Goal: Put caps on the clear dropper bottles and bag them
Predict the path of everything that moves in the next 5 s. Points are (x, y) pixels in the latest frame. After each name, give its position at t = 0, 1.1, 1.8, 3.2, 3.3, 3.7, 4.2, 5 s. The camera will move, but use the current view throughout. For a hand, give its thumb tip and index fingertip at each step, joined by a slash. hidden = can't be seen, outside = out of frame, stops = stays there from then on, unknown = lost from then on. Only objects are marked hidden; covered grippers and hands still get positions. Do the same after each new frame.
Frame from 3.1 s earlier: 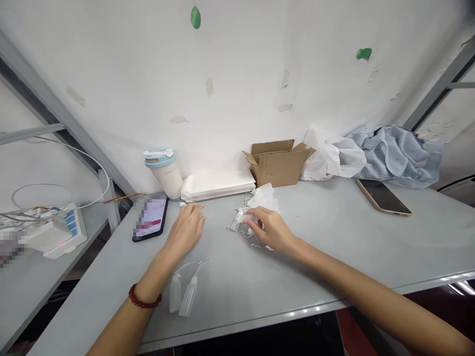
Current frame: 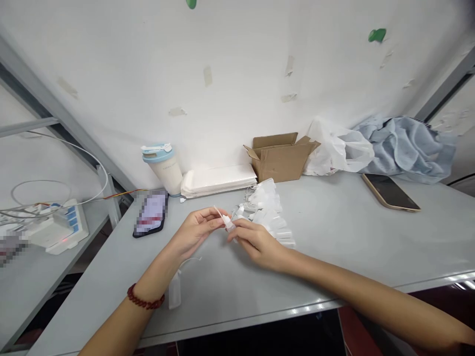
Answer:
clear dropper bottle with tether: (233, 230) (234, 230) (239, 225) (238, 225) (239, 226) (239, 224) (239, 230) (239, 222)
white needle-tip cap: (226, 221) (227, 222) (227, 222) (226, 225) (228, 225) (227, 224) (230, 230) (230, 222)
left hand: (226, 220)/(229, 216) (227, 222)/(230, 218) (227, 220)/(228, 221) (230, 220)/(223, 241) (231, 225)/(228, 237) (232, 226)/(233, 234) (233, 229)/(225, 248) (225, 223)/(227, 223)
right hand: (240, 237)/(227, 245) (237, 230)/(231, 241) (235, 228)/(235, 221) (236, 228)/(236, 224) (238, 226)/(237, 229) (239, 221)/(240, 234) (239, 227)/(234, 234) (241, 217)/(247, 234)

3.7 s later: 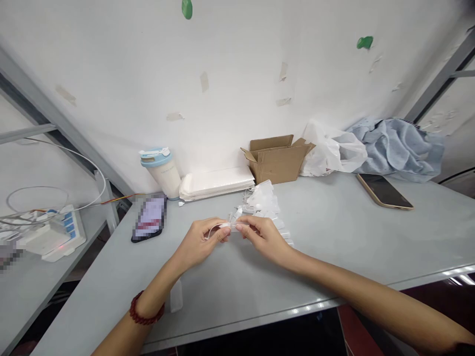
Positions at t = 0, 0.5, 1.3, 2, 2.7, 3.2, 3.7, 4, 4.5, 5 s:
clear dropper bottle with tether: (176, 296) (176, 296) (176, 296) (176, 296) (205, 259) (222, 237) (245, 224) (246, 225) (249, 236) (250, 231)
white needle-tip cap: (181, 204) (181, 204) (181, 204) hidden hidden hidden (224, 221) (229, 220) (230, 221) (238, 225)
left hand: (231, 228)/(232, 236) (232, 231)/(225, 251) (224, 225)/(226, 225) (183, 211)/(188, 211) (189, 213)/(195, 213) (208, 215)/(209, 213) (224, 220)/(225, 216) (231, 221)/(237, 216) (231, 221)/(233, 219) (237, 226)/(239, 223)
right hand: (237, 223)/(239, 236) (238, 229)/(233, 236) (240, 219)/(246, 236) (228, 247)/(225, 243) (171, 301)/(177, 283) (227, 239)/(221, 243) (242, 212)/(246, 221) (244, 217)/(246, 216) (245, 228)/(241, 223) (246, 225)/(243, 218)

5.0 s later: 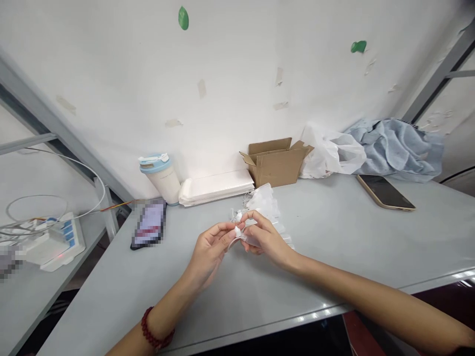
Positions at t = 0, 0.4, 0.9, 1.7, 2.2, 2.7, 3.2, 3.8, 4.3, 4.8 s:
clear dropper bottle with tether: (249, 237) (248, 238) (249, 241) (251, 244) (249, 244) (250, 245) (246, 246) (246, 246) (249, 246) (252, 247)
white needle-tip cap: (237, 231) (238, 232) (239, 235) (242, 242) (241, 241) (243, 244) stops
left hand: (237, 231)/(239, 228) (234, 230)/(235, 227) (237, 233)/(238, 228) (240, 242)/(239, 237) (241, 241)/(244, 241) (242, 247)/(244, 243) (244, 247)/(245, 252) (243, 239)/(240, 260) (242, 236)/(242, 257) (245, 248)/(249, 247)
right hand: (246, 231)/(243, 224) (244, 234)/(241, 224) (246, 231)/(242, 221) (244, 227)/(242, 224) (241, 227)/(238, 227) (242, 230)/(238, 228) (240, 232)/(237, 230) (239, 231)/(237, 227) (238, 228)/(238, 226) (238, 222)/(240, 233)

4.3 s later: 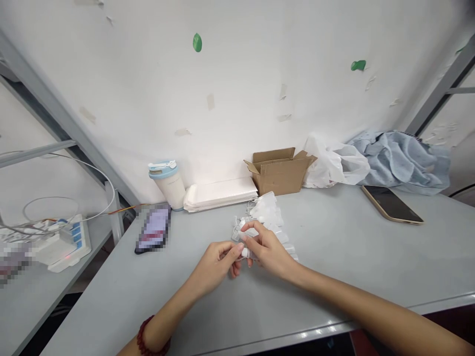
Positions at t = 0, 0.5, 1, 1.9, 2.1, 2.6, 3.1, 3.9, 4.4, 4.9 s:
clear dropper bottle with tether: (252, 254) (255, 255) (253, 258) (246, 248) (248, 249) (252, 253) (250, 257) (253, 255) (267, 234) (264, 243)
white needle-tip cap: (245, 252) (246, 253) (246, 256) (239, 246) (240, 248) (242, 251) (243, 256) (247, 255) (259, 230) (255, 240)
left hand: (245, 244)/(244, 265) (248, 256)/(252, 255) (248, 256)/(250, 265) (241, 241)/(237, 263) (242, 246)/(242, 262) (245, 258)/(244, 262) (248, 256)/(242, 281) (251, 257)/(245, 275) (243, 245)/(245, 248) (240, 242)/(238, 230)
right hand: (242, 235)/(241, 233) (242, 230)/(243, 241) (241, 234)/(243, 243) (241, 235)/(243, 244) (242, 232)/(252, 249) (241, 232)/(254, 251) (240, 239)/(251, 258) (242, 237)/(256, 254) (259, 229)/(269, 241) (256, 247)/(255, 243)

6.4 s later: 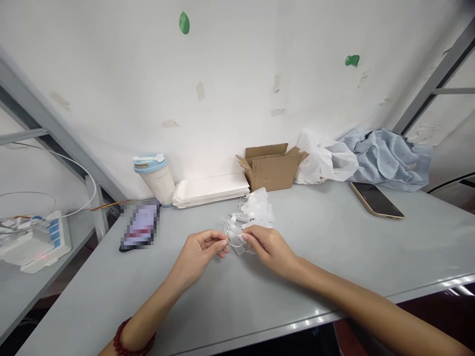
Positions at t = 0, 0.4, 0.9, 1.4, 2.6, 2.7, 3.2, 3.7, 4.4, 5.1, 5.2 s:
clear dropper bottle with tether: (249, 240) (246, 244) (246, 245) (248, 245) (244, 246) (244, 246) (241, 250) (242, 243) (240, 250) (200, 214) (203, 214)
white needle-tip cap: (242, 237) (240, 242) (240, 243) (241, 243) (238, 244) (238, 245) (236, 248) (236, 241) (235, 250) (192, 215) (195, 217)
left hand: (230, 241)/(229, 242) (231, 241)/(231, 245) (231, 241)/(231, 246) (230, 243)/(231, 247) (232, 242)/(233, 247) (232, 243)/(233, 248) (233, 248)/(235, 253) (230, 242)/(234, 241) (233, 246)/(234, 256) (186, 211)/(186, 213) (181, 209)/(178, 207)
right hand: (245, 235)/(246, 246) (242, 242)/(238, 248) (243, 243)/(238, 248) (243, 243)/(238, 247) (243, 243)/(239, 250) (242, 245)/(240, 251) (242, 248)/(239, 254) (243, 243)/(239, 244) (239, 252)/(237, 253) (238, 255)/(234, 240) (238, 254)/(234, 240)

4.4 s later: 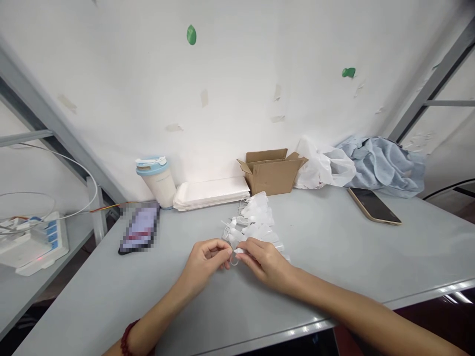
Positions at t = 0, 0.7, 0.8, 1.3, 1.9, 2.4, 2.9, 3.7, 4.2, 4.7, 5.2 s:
clear dropper bottle with tether: (243, 252) (203, 216) stops
white needle-tip cap: (238, 251) (195, 216) (199, 218) stops
left hand: (233, 249)/(234, 259) (187, 213)/(186, 215) (181, 211)/(179, 208) (198, 217)/(197, 213) (223, 233)/(227, 240) (226, 238)/(232, 245) (225, 238)/(232, 248) stops
right hand: (240, 255)/(237, 256) (238, 258)/(235, 242) (238, 257)/(235, 243) (249, 237)/(239, 234) (250, 231)/(245, 224) (249, 233)/(244, 226) (249, 233)/(244, 228) stops

